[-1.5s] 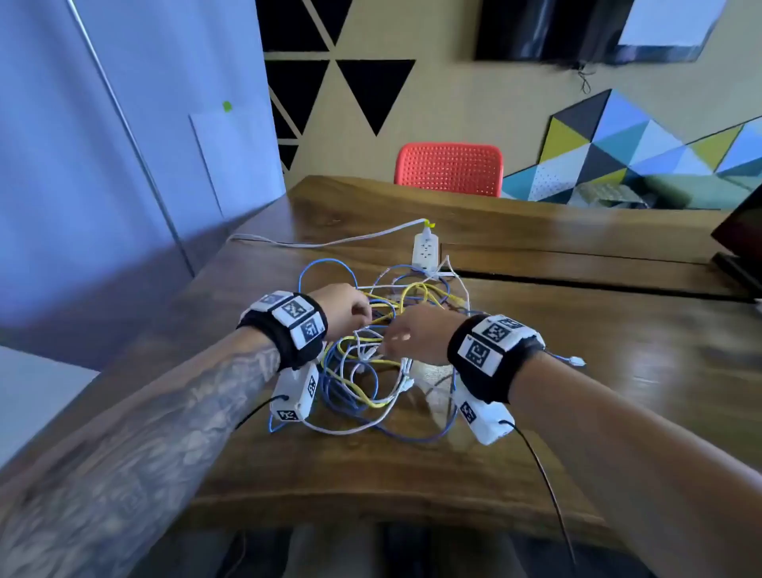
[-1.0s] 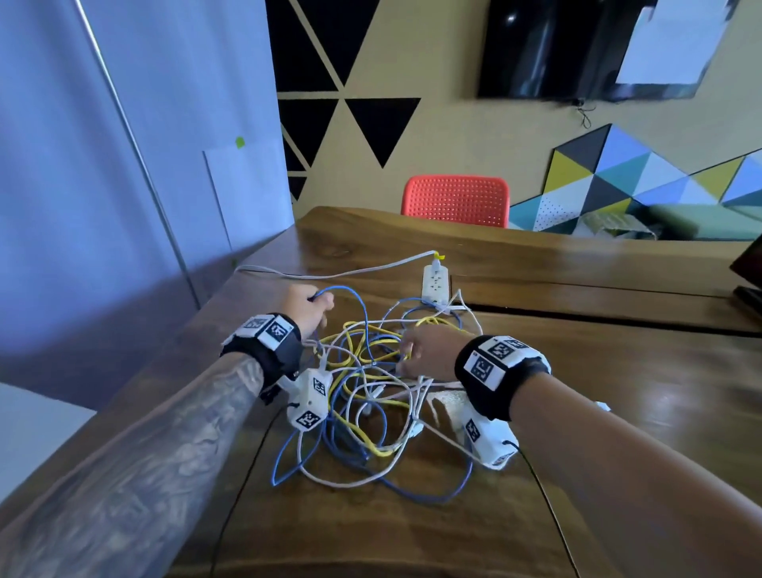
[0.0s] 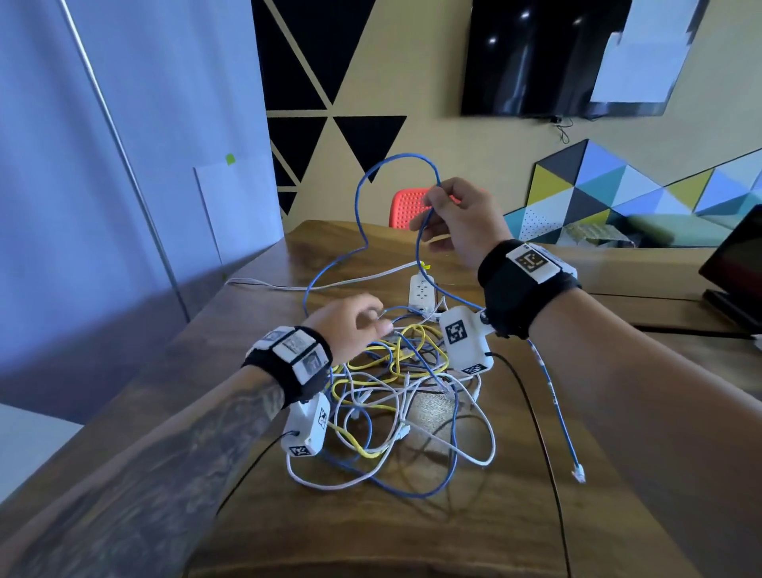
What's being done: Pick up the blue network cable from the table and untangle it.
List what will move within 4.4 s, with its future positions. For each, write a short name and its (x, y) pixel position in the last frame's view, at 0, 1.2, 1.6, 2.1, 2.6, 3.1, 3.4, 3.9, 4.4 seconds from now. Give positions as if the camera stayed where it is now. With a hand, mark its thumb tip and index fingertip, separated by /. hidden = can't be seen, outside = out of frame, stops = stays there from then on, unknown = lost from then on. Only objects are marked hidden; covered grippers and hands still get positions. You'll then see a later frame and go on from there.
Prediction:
blue network cable: (399, 156) (434, 472) (441, 550) (411, 522) outside (373, 539) (381, 511) (374, 516) (357, 538)
left hand: (389, 325)/(382, 314) (352, 426)/(357, 416) (347, 472)/(350, 524) (337, 518)/(359, 545) (275, 447)/(291, 436) (333, 487)/(353, 494) (360, 531)/(372, 574) (283, 430)/(293, 447) (309, 515)/(294, 530)
right hand: (436, 195)/(429, 204) (395, 405)/(367, 374) (407, 444)/(404, 454) (417, 473)/(400, 461) outside (357, 550)/(397, 569) (376, 503)/(383, 492) (384, 521)/(376, 521) (394, 516)/(383, 497)

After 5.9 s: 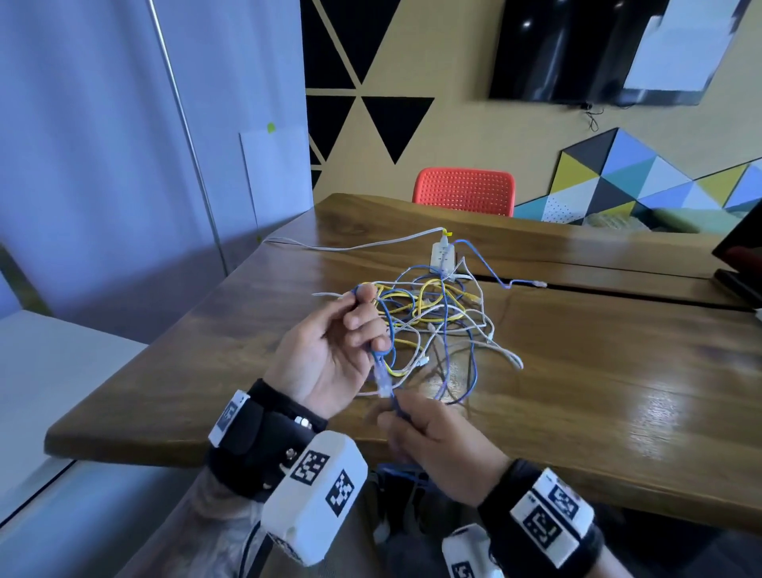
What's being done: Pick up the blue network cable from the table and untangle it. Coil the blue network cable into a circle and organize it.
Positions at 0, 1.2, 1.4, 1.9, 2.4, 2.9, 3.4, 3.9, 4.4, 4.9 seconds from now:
blue network cable: (391, 355) (434, 341) (436, 345) (443, 349) (423, 325) (398, 334) (419, 337) (416, 341) (398, 352) (398, 370)
left hand: (357, 299)/(374, 294) (416, 351)/(402, 378) (421, 364)/(392, 384) (419, 345)/(402, 376) (387, 296)/(387, 325) (330, 264)/(341, 276) (372, 282)/(383, 302) (380, 293)/(394, 303) (374, 297)/(389, 295) (392, 306)/(404, 307)
right hand: (385, 417)/(373, 422) (448, 351)/(460, 353) (452, 339)/(466, 348) (454, 327)/(464, 348) (462, 343)/(433, 298) (430, 362)/(416, 372) (476, 344)/(470, 283) (430, 335)/(425, 340) (401, 404)/(418, 403) (421, 403)/(422, 419)

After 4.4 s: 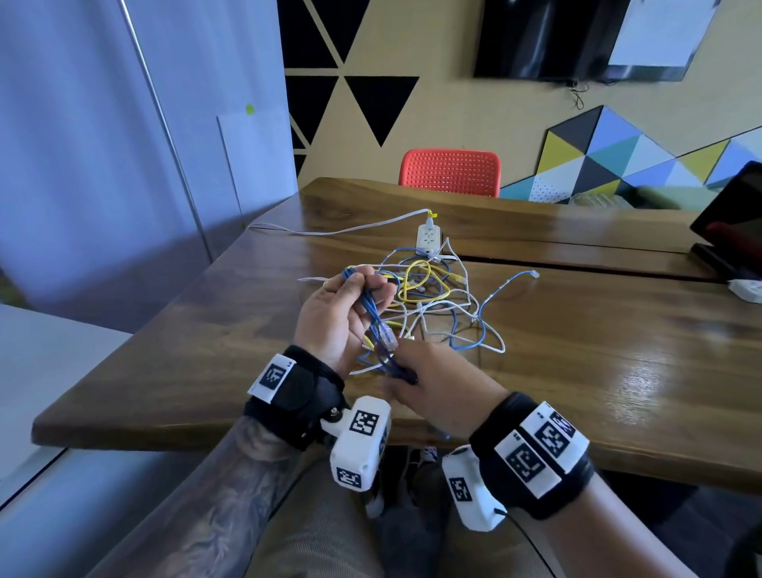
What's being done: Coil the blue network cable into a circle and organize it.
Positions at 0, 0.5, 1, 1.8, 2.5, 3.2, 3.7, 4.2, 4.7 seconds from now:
blue network cable: (381, 331) (381, 348) (409, 336) (413, 342) (415, 309) (377, 326) (384, 357) (415, 351) (413, 359)
left hand: (356, 278)/(371, 275) (374, 286)/(386, 286) (396, 304)/(407, 314) (392, 279)/(404, 322) (358, 246)/(373, 264) (357, 255)/(370, 248) (377, 284)/(391, 286) (416, 326)/(411, 350) (419, 330)/(388, 349)
right hand: (386, 381)/(401, 380) (404, 379)/(405, 394) (420, 340)/(419, 355) (477, 279)/(469, 287) (401, 350)/(437, 344) (381, 355)/(404, 373) (388, 392)/(399, 385) (436, 331)/(447, 335) (426, 353)/(437, 354)

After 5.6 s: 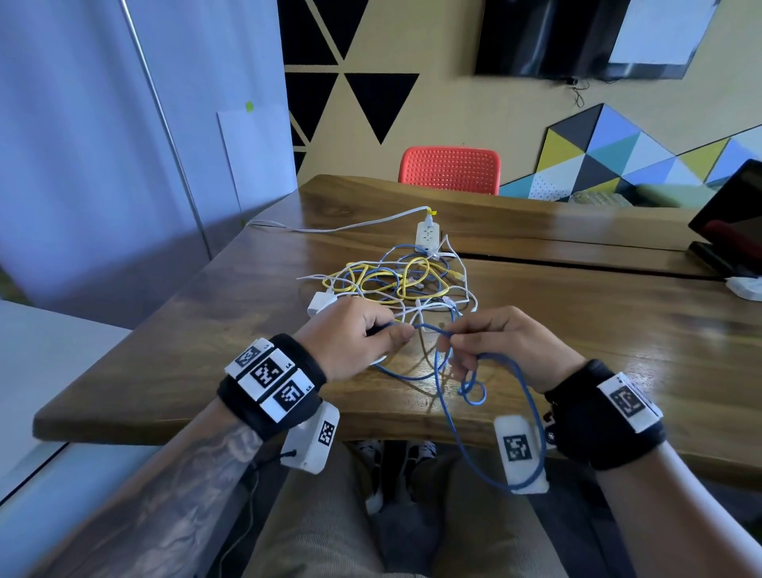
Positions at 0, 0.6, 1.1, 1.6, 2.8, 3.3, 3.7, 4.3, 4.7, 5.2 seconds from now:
blue network cable: (441, 364) (427, 346) (411, 337) (403, 279) (391, 324) (411, 330) (419, 300) (391, 313) (385, 312) (388, 324)
left hand: (414, 327)/(373, 348) (386, 319)/(347, 343) (392, 307)/(353, 326) (293, 242)/(279, 274) (377, 273)/(352, 305) (414, 285)/(374, 306) (406, 286)/(386, 326) (363, 256)/(377, 255) (370, 278)/(382, 275) (381, 283)/(391, 286)
right hand: (448, 346)/(441, 349) (467, 358)/(455, 319) (430, 318)/(435, 315) (523, 304)/(528, 333) (463, 279)/(472, 291) (444, 260)/(420, 285) (454, 281)/(448, 288) (394, 378)/(399, 355) (400, 368)/(399, 367) (409, 357)/(408, 360)

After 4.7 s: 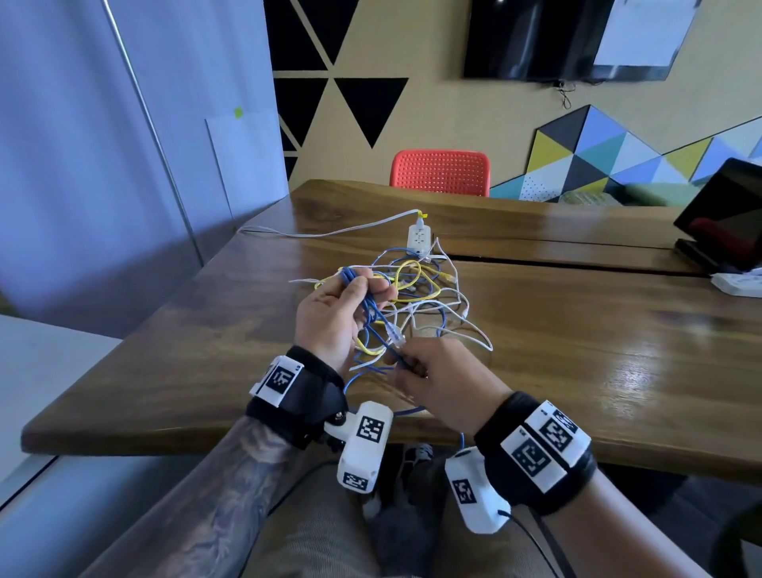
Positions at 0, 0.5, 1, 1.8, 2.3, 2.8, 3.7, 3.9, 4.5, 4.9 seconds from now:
blue network cable: (375, 316) (378, 328) (420, 338) (411, 328) (393, 313) (390, 320) (391, 337) (386, 332) (381, 328) (388, 328)
left hand: (360, 283)/(372, 279) (371, 288)/(381, 290) (410, 329)/(397, 353) (405, 326)/(382, 348) (386, 304)/(366, 333) (381, 309)/(360, 330) (372, 309)/(368, 328) (361, 290)/(376, 293) (375, 317)/(371, 338) (373, 307)/(395, 325)
right hand: (392, 371)/(390, 370) (400, 360)/(399, 363) (423, 357)/(442, 339) (432, 337)/(436, 345) (410, 326)/(414, 333) (384, 336)/(394, 343) (413, 337)/(407, 352) (393, 372)/(377, 379) (396, 338)/(403, 350) (418, 331)/(404, 319)

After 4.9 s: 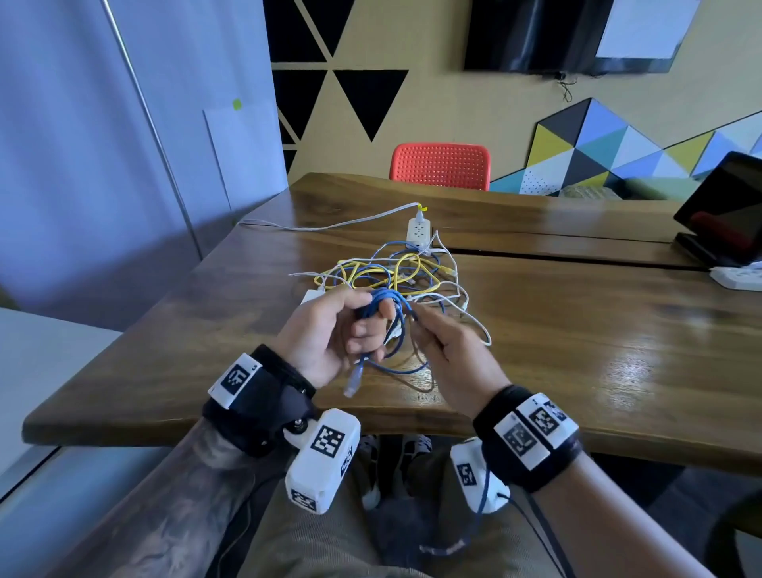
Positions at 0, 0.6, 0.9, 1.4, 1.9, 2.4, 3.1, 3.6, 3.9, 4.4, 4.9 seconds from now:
blue network cable: (387, 319) (361, 319) (377, 348) (356, 309) (384, 338) (389, 353) (396, 331) (402, 341) (406, 342) (376, 309) (370, 309)
left hand: (372, 298)/(394, 316) (358, 299)/(371, 307) (388, 322)/(397, 349) (333, 278)/(346, 278) (387, 336)/(383, 357) (375, 330)/(376, 351) (394, 298)/(392, 318) (402, 309)/(405, 323) (409, 310)/(415, 302) (361, 281)/(356, 277) (348, 278)/(354, 292)
right hand: (416, 322)/(403, 311) (388, 352)/(399, 365) (407, 319)/(405, 322) (385, 381)/(378, 379) (401, 363)/(396, 369) (398, 344)/(394, 348) (430, 320)/(413, 321) (428, 327)/(416, 319) (417, 318)/(396, 335) (396, 340)/(405, 364) (425, 331)/(430, 345)

